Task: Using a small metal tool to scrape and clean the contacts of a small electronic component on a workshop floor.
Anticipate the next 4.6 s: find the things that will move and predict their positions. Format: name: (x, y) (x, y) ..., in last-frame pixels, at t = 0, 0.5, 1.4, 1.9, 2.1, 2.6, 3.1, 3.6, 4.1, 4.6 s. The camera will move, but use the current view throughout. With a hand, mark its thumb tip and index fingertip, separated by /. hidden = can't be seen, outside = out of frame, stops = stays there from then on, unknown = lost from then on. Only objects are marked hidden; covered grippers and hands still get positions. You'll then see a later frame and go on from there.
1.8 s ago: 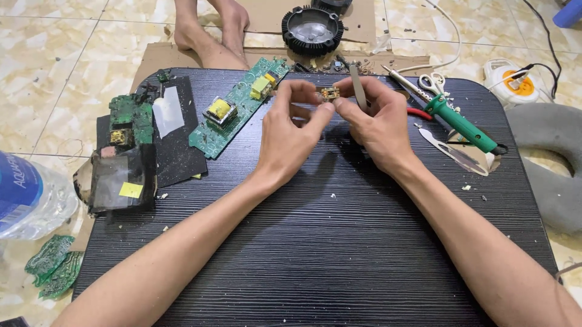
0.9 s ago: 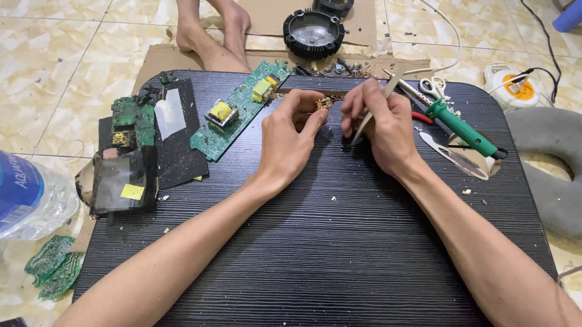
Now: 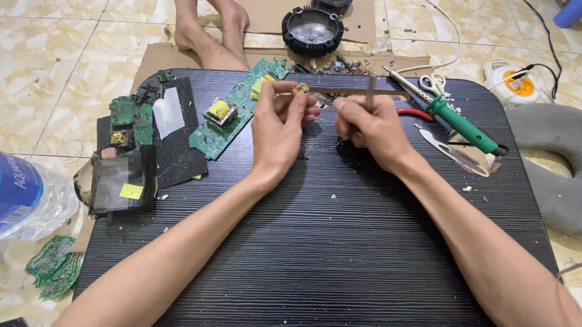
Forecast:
small copper-wound transformer component: (301, 89) (325, 99) (322, 104) (322, 103) (322, 106) (323, 107) (321, 107) (320, 102) stops
metal tweezers: (369, 102) (393, 97) (383, 98) (381, 98) (380, 99) (376, 100) (375, 104) (373, 104) (370, 100) (373, 96)
left hand: (299, 95)/(297, 87) (327, 105)/(325, 90) (323, 113)/(323, 97) (325, 112)/(322, 96) (325, 114)/(324, 99) (327, 116)/(325, 100) (325, 114)/(322, 99) (323, 110)/(315, 98) (320, 105)/(315, 101) (325, 107)/(317, 101)
right hand: (338, 101)/(342, 131) (386, 69)/(353, 101) (350, 110)/(352, 95) (361, 99)/(360, 86) (358, 103)/(358, 89) (354, 103)/(356, 91) (343, 106)/(348, 94) (337, 109)/(341, 98) (339, 101)/(342, 93) (345, 96)/(347, 86)

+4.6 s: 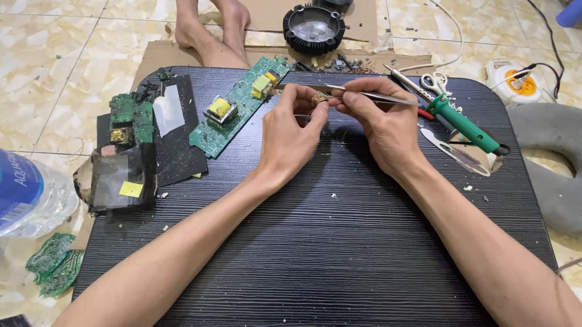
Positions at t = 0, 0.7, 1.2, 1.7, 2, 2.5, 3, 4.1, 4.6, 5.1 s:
small copper-wound transformer component: (320, 97) (323, 99) (326, 100) (319, 99) (323, 105) stops
metal tweezers: (374, 94) (376, 91) (380, 90) (382, 99) (367, 101) (367, 103) (368, 105) (363, 110) (386, 109) (363, 111)
left hand: (325, 106)/(317, 100) (326, 103)/(318, 100) (329, 103)/(321, 100) (311, 95)/(314, 92) (318, 100)/(319, 98) (318, 101)/(320, 98) (319, 101)/(320, 100) (326, 103)/(325, 103) stops
right hand: (345, 94)/(347, 84) (357, 88)/(358, 77) (359, 89)/(360, 78) (351, 85)/(350, 87) (332, 108)/(333, 98) (330, 104)/(333, 93) (333, 107)/(332, 91) (340, 105)/(332, 97) (367, 87)/(367, 65) (339, 105)/(326, 86)

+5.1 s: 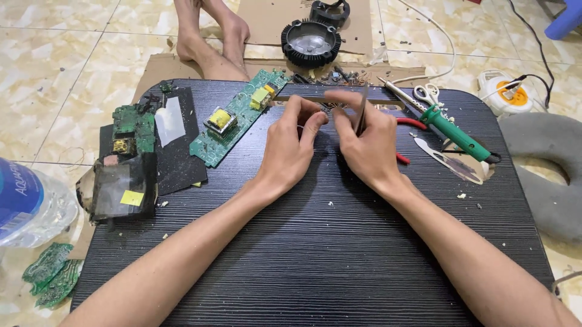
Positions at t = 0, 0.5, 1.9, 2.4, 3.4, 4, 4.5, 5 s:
metal tweezers: (360, 120) (361, 118) (359, 117) (359, 113) (362, 116) (380, 110) stops
left hand: (322, 113)/(320, 111) (325, 110)/(322, 109) (324, 113)/(320, 111) (327, 114)/(322, 113) (330, 117)/(324, 113) (333, 122)/(328, 116) (331, 122)/(326, 113) (328, 119)/(323, 114)
right hand: (336, 113)/(324, 96) (334, 115)/(322, 96) (330, 112)/(322, 105) (331, 108)/(325, 98) (334, 107)/(329, 100) (353, 94)/(344, 93) (352, 93)/(346, 95) (357, 90)/(349, 98)

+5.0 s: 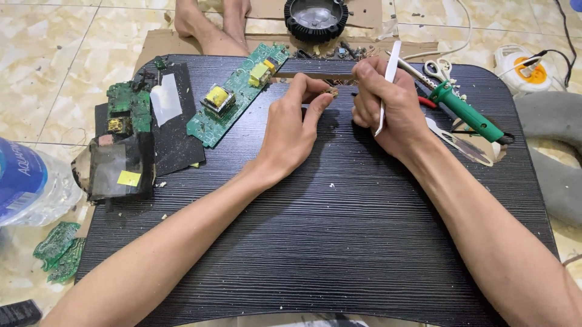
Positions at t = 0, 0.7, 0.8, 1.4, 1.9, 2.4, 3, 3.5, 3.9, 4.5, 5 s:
small copper-wound transformer component: (331, 92) (326, 90) (325, 90) (327, 93) (326, 94) (320, 92) (316, 90) (316, 84) (315, 84) stops
metal tweezers: (387, 87) (365, 95) (365, 94) (365, 94) (399, 84) (393, 94) (358, 94) (375, 89) (355, 92) stops
left hand: (329, 98)/(324, 92) (328, 94)/(324, 88) (331, 99)/(325, 94) (334, 101)/(328, 96) (327, 99)/(325, 92) (321, 95)/(318, 90) (319, 94)/(314, 87) (312, 86)/(312, 80) (306, 79)/(309, 77) (316, 85)/(315, 76) (325, 88)/(311, 72)
right hand: (361, 65)/(352, 74) (332, 86)/(332, 77) (334, 86)/(331, 80) (335, 88)/(330, 81) (383, 56)/(373, 53) (383, 56)/(372, 52) (328, 92)/(321, 74) (358, 64)/(347, 68) (327, 92)/(327, 79) (324, 96)/(328, 88) (324, 98)/(326, 88)

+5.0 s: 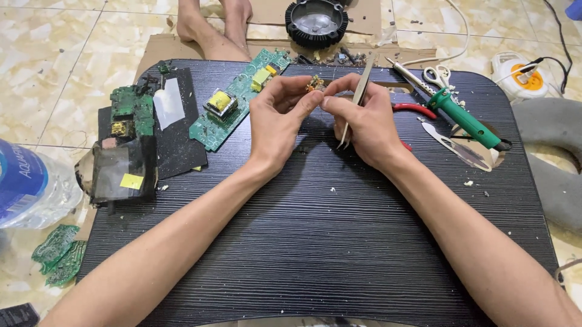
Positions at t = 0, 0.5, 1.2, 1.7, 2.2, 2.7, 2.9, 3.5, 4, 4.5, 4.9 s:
metal tweezers: (356, 100) (356, 101) (375, 90) (365, 75) (365, 75) (365, 75) (365, 75) (368, 78) (369, 78) (368, 88) (368, 88)
left hand: (326, 93)/(312, 77) (331, 98)/(319, 82) (314, 94)/(311, 78) (324, 102)/(322, 83) (321, 104)/(321, 84) (323, 104)/(319, 85) (322, 105)/(318, 85) (321, 106)/(316, 86) (323, 103)/(316, 89) (321, 96)/(315, 93) (320, 95)/(312, 98)
right hand: (325, 103)/(326, 92) (319, 97)/(328, 91) (367, 84)/(361, 73) (354, 80)/(358, 70) (349, 82)/(353, 70) (348, 84)/(354, 70) (348, 83)/(353, 70) (342, 87)/(351, 74) (343, 87)/(350, 75) (344, 92)/(358, 80) (341, 91)/(356, 81)

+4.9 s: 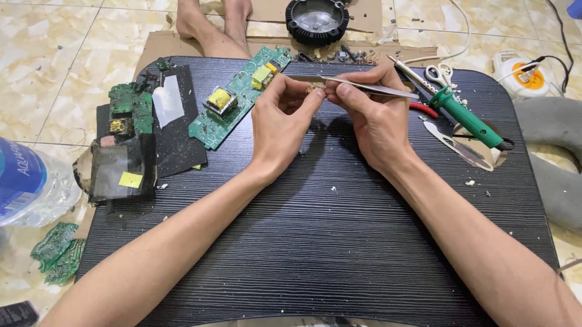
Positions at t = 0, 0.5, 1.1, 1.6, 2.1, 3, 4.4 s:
metal tweezers: (369, 87) (368, 88) (373, 88) (368, 89) (389, 83) (377, 90) (362, 95)
left hand: (320, 94)/(312, 97) (319, 94)/(309, 100) (317, 97)/(309, 97) (319, 102)/(313, 98) (311, 100)/(304, 93) (316, 105)/(311, 96) (319, 111)/(314, 102)
right hand: (342, 91)/(357, 80) (340, 91)/(355, 80) (341, 82)/(356, 79) (335, 84)/(352, 79) (367, 74)/(364, 75) (342, 84)/(342, 65) (334, 93)/(328, 86)

